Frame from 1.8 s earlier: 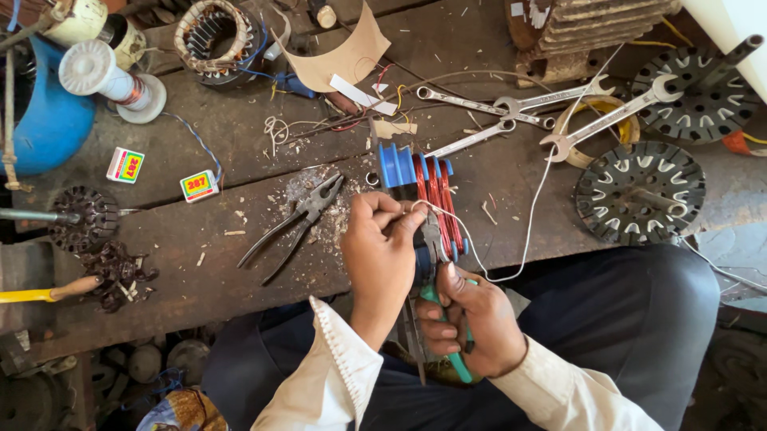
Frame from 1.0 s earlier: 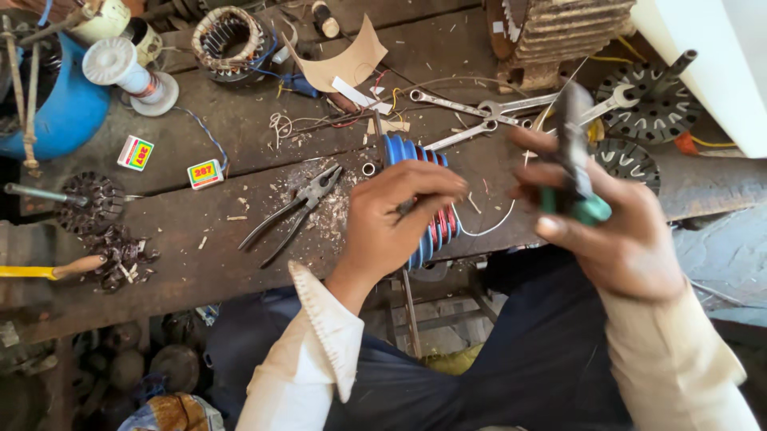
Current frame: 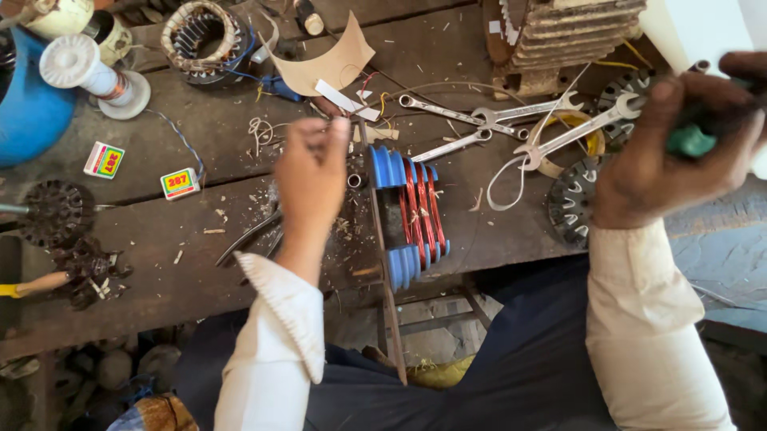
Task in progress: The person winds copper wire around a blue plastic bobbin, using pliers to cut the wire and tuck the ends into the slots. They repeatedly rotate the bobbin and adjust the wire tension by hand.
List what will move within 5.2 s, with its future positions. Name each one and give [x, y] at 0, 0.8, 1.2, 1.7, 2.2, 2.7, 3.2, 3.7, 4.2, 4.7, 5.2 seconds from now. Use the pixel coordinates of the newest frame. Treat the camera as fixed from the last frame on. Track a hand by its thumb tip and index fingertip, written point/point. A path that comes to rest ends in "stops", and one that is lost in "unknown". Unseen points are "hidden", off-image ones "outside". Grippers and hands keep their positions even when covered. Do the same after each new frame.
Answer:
blue bobbin with copper coils: [407, 215] [405, 214] [352, 247] [386, 299] [423, 278] [390, 250] [400, 218] [400, 216] [393, 227] [453, 271] [433, 259]
green-handled cutting pliers: [707, 122] [484, 151] [400, 299] stops
white string: [518, 180] [545, 159] stops
left hand: [342, 123]/[323, 126] [362, 144]/[363, 123] [280, 200]/[270, 140] [339, 302]/[298, 185] [366, 251]/[344, 163] [326, 210]/[307, 144] [356, 172]/[323, 122] [363, 172]/[317, 124] [352, 176]/[312, 126] [413, 262]/[378, 167] [399, 249]/[375, 155]
right hand: [656, 78]/[666, 79] [476, 169]/[490, 145] [451, 347]/[438, 312] [409, 324]/[418, 304] [460, 148]/[458, 139] [450, 175]/[448, 149] [425, 147]/[402, 130] [446, 225]/[440, 226] [449, 362]/[448, 348] [458, 204]/[437, 195] [509, 278]/[507, 269]

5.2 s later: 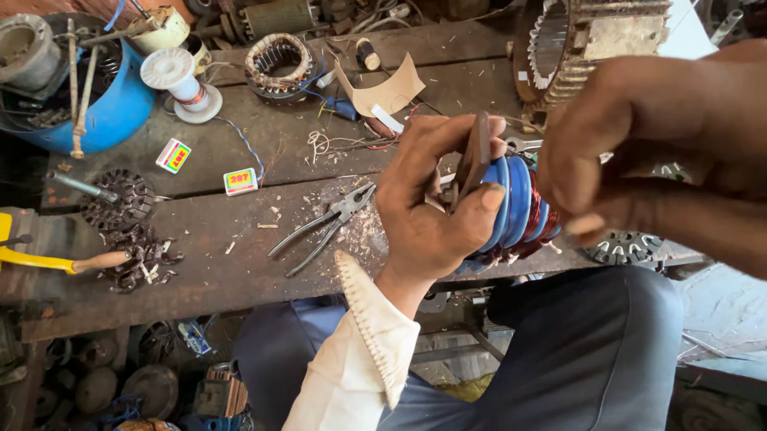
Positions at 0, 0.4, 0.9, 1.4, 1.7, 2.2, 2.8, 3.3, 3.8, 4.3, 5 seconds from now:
blue bobbin with copper coils: [513, 210] [529, 213] [507, 213] [497, 208] [513, 199] [489, 183] [518, 220] [523, 225] [510, 201] [509, 189] [541, 221]
left hand: [505, 185]/[481, 128] [502, 195]/[488, 141] [473, 191]/[472, 156] [460, 172]/[452, 149] [484, 167]/[471, 143] [461, 148]/[443, 129] [510, 188]/[482, 150] [499, 191]/[490, 165] [478, 166]/[469, 150] [477, 152]/[463, 129] [508, 185]/[504, 157]
right hand: [584, 205]/[589, 190] [531, 99]/[543, 90] [481, 167]/[471, 149] [480, 252]/[480, 215] [465, 202]/[478, 166] [464, 262]/[458, 265] [539, 185]/[540, 168] [512, 165]/[497, 150] [470, 208]/[465, 211] [512, 326]/[514, 313] [523, 148]/[507, 141]

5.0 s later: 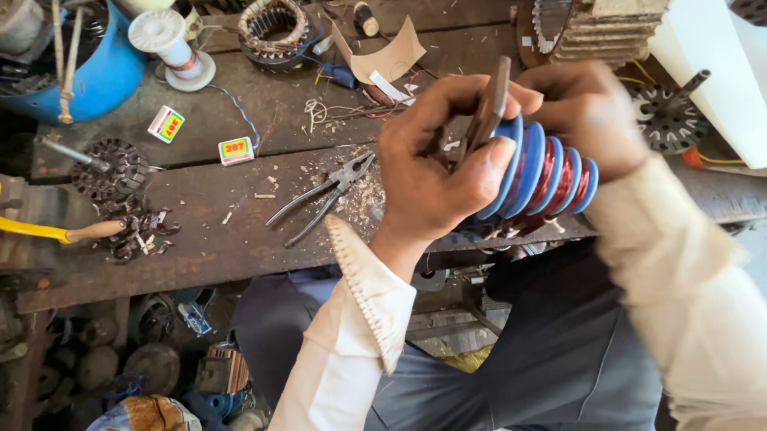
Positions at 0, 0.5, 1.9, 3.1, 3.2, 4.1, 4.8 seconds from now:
blue bobbin with copper coils: [533, 180] [512, 159] [506, 115] [551, 153] [544, 147] [548, 154] [555, 149]
left hand: [499, 143]/[495, 115] [476, 130]/[461, 111] [472, 72]/[464, 76] [529, 128]/[506, 113] [524, 114]/[499, 109] [528, 137]/[504, 109] [537, 129]/[511, 111]
right hand: [516, 113]/[500, 107] [484, 230]/[489, 228] [476, 236]/[476, 227] [467, 143]/[460, 143] [466, 171]/[461, 173] [597, 65]/[587, 73] [602, 67]/[596, 79]

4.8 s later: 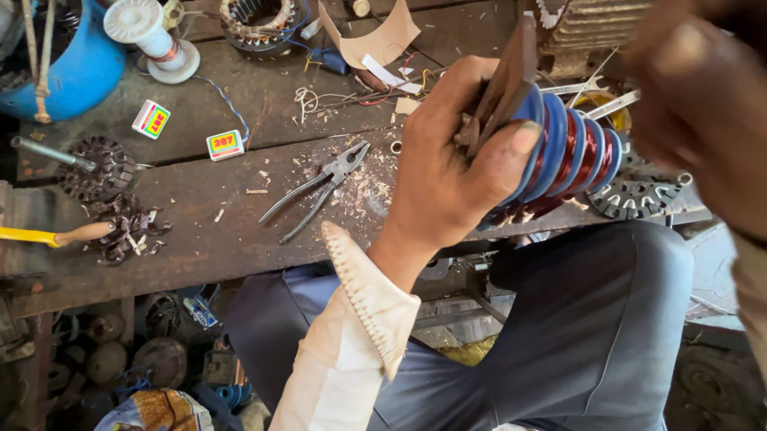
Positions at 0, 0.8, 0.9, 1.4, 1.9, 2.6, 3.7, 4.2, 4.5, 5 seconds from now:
blue bobbin with copper coils: [557, 153] [476, 138] [477, 131] [492, 130] [449, 131] [432, 106] [528, 65] [443, 50] [454, 61] [471, 78]
thin copper wire strand: hidden hidden hidden [537, 299] [588, 209] [450, 214] [508, 211] [518, 179] [526, 153] [547, 87]
left hand: [537, 134]/[510, 109] [425, 95]/[445, 79] [419, 96]/[441, 78] [452, 96]/[453, 61] [385, 86]/[413, 63] [355, 61]/[394, 44] [509, 28]/outside outside [412, 11]/outside [439, 35]/[451, 0]
right hand: [610, 59]/[603, 72] [489, 193]/[483, 154] [478, 170]/[465, 146] [632, 117]/[623, 68] [620, 240]/[647, 155] [640, 259]/[613, 247] [486, 104]/[482, 83] [628, 150]/[612, 125] [695, 144]/[681, 66] [580, 126]/[569, 87]

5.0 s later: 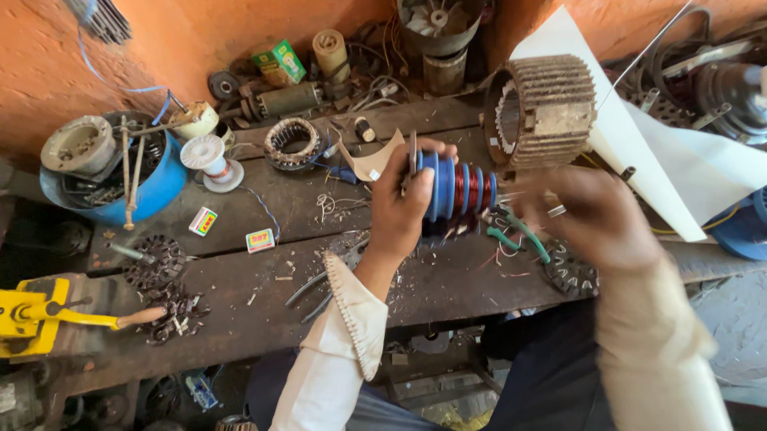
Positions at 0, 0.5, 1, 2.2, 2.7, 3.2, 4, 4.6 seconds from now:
blue bobbin with copper coils: [453, 195] [450, 182] [459, 180] [448, 185] [450, 185] [460, 184] [453, 179] [469, 201]
thin copper wire strand: [506, 198] [484, 271] [505, 258] hidden hidden hidden [506, 306] [514, 308]
left hand: [431, 173]/[437, 149] [430, 168]/[426, 134] [466, 199]/[437, 142] [446, 191]/[431, 140] [448, 195]/[433, 147] [453, 196]/[440, 150] [450, 191]/[433, 141] [461, 223]/[453, 169]
right hand: [530, 223]/[520, 198] [525, 258]/[522, 220] [445, 223]/[468, 152] [468, 227]/[471, 174] [466, 235]/[470, 173] [477, 189]/[464, 155] [563, 110]/[557, 115] [477, 124]/[478, 126]

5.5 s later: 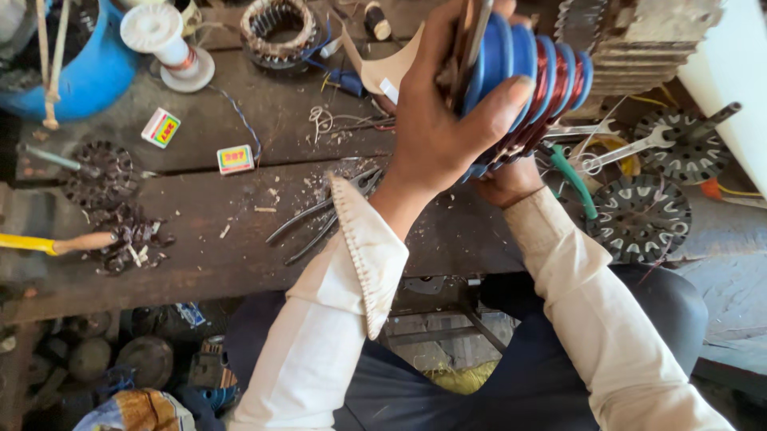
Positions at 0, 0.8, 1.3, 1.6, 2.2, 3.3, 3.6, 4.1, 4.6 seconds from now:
blue bobbin with copper coils: [525, 86] [540, 82] [552, 89] [525, 123] [533, 139] [552, 143] [538, 149] [500, 119] [538, 137]
thin copper wire strand: [647, 273] [656, 255] [665, 207] [610, 262] [540, 332] hidden hidden [472, 172] [563, 257]
left hand: [524, 91]/[492, 13] [541, 87]/[508, 15] [556, 103]/[502, 9] [514, 155]/[502, 57] [502, 147]/[514, 68] [528, 165]/[509, 66] [503, 166]/[511, 75] [476, 122]/[456, 47] [518, 151]/[498, 65]
right hand: [499, 94]/[459, 80] [477, 149]/[477, 152] [507, 220]/[500, 209] [553, 167]/[559, 142] [498, 132]/[497, 110] [568, 40]/[574, 38] [504, 103]/[493, 87] [456, 190]/[456, 190] [567, 79]/[582, 73]

